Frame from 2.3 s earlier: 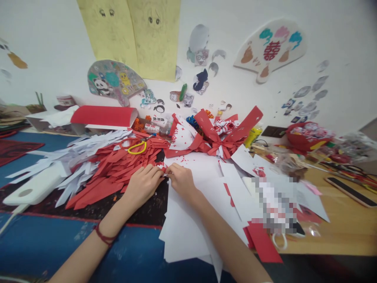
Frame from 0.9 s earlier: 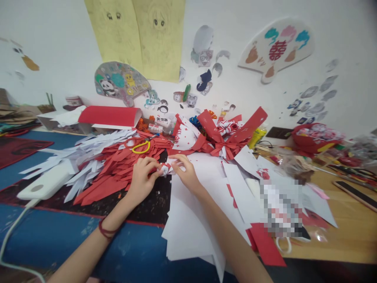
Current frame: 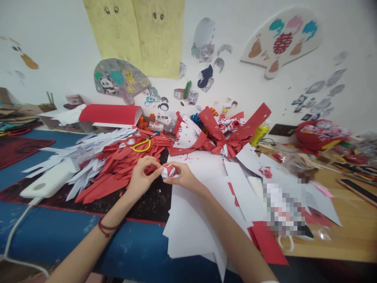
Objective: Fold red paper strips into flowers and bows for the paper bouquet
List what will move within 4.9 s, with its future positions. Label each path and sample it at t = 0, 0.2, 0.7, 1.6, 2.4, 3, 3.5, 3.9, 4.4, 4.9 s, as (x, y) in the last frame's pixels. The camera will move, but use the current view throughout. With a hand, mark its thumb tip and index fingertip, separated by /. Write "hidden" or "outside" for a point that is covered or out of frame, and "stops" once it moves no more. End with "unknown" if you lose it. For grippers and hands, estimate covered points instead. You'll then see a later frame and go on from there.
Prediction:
left hand: (163, 168)/(161, 169) (162, 166)/(160, 167) (166, 171)/(162, 168) (165, 174)/(167, 175) (164, 172)/(166, 174) (163, 168)/(161, 170) (163, 169)/(159, 173) (162, 167)/(161, 164) (165, 170)/(164, 169) (165, 170)/(164, 170)
right hand: (163, 183)/(163, 168) (162, 179)/(162, 167) (164, 179)/(163, 164) (165, 182)/(165, 168) (166, 179)/(166, 165) (166, 179)/(166, 165) (165, 186)/(162, 172) (163, 186)/(162, 172) (162, 178)/(163, 161) (165, 172)/(166, 166)

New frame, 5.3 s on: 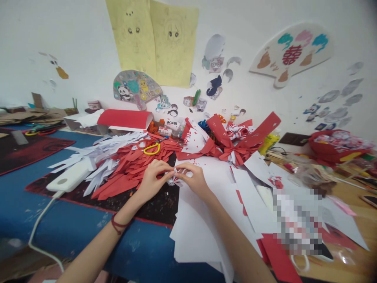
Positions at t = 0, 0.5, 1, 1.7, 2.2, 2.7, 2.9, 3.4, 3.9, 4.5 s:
red and white folded paper flower: (174, 175) (175, 166) (175, 170) (176, 171) (175, 170) (175, 169) (175, 169) (176, 169) (175, 172) (178, 169)
left hand: (174, 172)/(174, 172) (171, 174)/(173, 173) (173, 180)/(174, 181) (173, 180)/(176, 183) (174, 174)/(173, 177) (175, 175)/(172, 175) (174, 173)/(173, 174) (175, 173)/(174, 173) (175, 174)/(173, 175) (170, 169)/(169, 170)
right hand: (175, 172)/(174, 170) (177, 173)/(178, 180) (178, 179)/(178, 184) (181, 178)/(180, 181) (178, 175)/(178, 178) (178, 173)/(178, 174) (177, 172)/(178, 173) (178, 172)/(178, 174) (178, 172)/(179, 174) (174, 175)/(174, 164)

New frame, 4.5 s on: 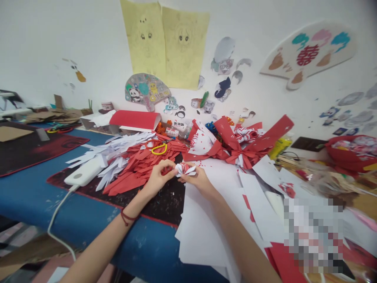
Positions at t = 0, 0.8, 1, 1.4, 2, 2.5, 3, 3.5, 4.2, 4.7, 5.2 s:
left hand: (178, 169)/(176, 171) (180, 170)/(177, 172) (179, 169)/(177, 171) (185, 178)/(185, 172) (181, 174)/(183, 174) (179, 173)/(177, 176) (180, 178)/(178, 180) (181, 179)/(179, 182) (182, 178)/(181, 178) (180, 173)/(181, 175) (182, 171)/(182, 172)
right hand: (181, 175)/(182, 165) (180, 184)/(179, 169) (179, 183)/(179, 170) (180, 180)/(181, 168) (181, 179)/(181, 164) (185, 172)/(187, 161) (182, 178)/(182, 177) (186, 177)/(187, 184) (188, 177)/(186, 180) (186, 174)/(185, 177) (185, 172)/(186, 173)

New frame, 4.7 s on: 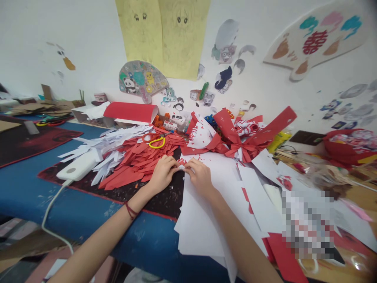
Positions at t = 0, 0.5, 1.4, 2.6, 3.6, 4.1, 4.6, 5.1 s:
left hand: (179, 167)/(179, 169) (181, 165)/(181, 166) (176, 161)/(175, 162) (179, 166)/(181, 164) (178, 172)/(178, 175) (176, 175)/(176, 180) (176, 169)/(176, 170) (176, 168)/(175, 171)
right hand: (184, 168)/(184, 171) (184, 166)/(185, 167) (178, 169)/(177, 158) (175, 174)/(175, 161) (183, 170)/(183, 176) (179, 175)/(181, 180) (181, 168)/(182, 172) (180, 170)/(180, 174)

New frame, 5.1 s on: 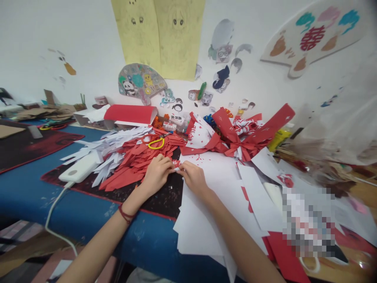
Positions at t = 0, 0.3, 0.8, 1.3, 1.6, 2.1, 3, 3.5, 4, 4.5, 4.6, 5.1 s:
red and white folded paper flower: (176, 165) (176, 171) (178, 163) (178, 163) (177, 164) (176, 167) (178, 164) (178, 172) (177, 175) (177, 174) (177, 173) (180, 164)
left hand: (174, 168)/(174, 170) (174, 167)/(174, 169) (175, 164)/(174, 165) (175, 163)/(174, 163) (176, 166)/(175, 167) (175, 165)/(173, 167) (175, 164)/(173, 165) (176, 165)/(176, 163) (178, 167)/(176, 169) (178, 167)/(175, 168) (178, 166)/(175, 168) (177, 171)/(178, 155)
right hand: (178, 170)/(179, 174) (178, 168)/(179, 173) (180, 165)/(182, 170) (179, 165)/(181, 169) (179, 167)/(183, 169) (179, 166)/(181, 165) (174, 172)/(174, 159) (174, 176)/(172, 169) (173, 185)/(173, 176) (172, 185)/(171, 175) (171, 183)/(171, 173) (177, 174)/(180, 154)

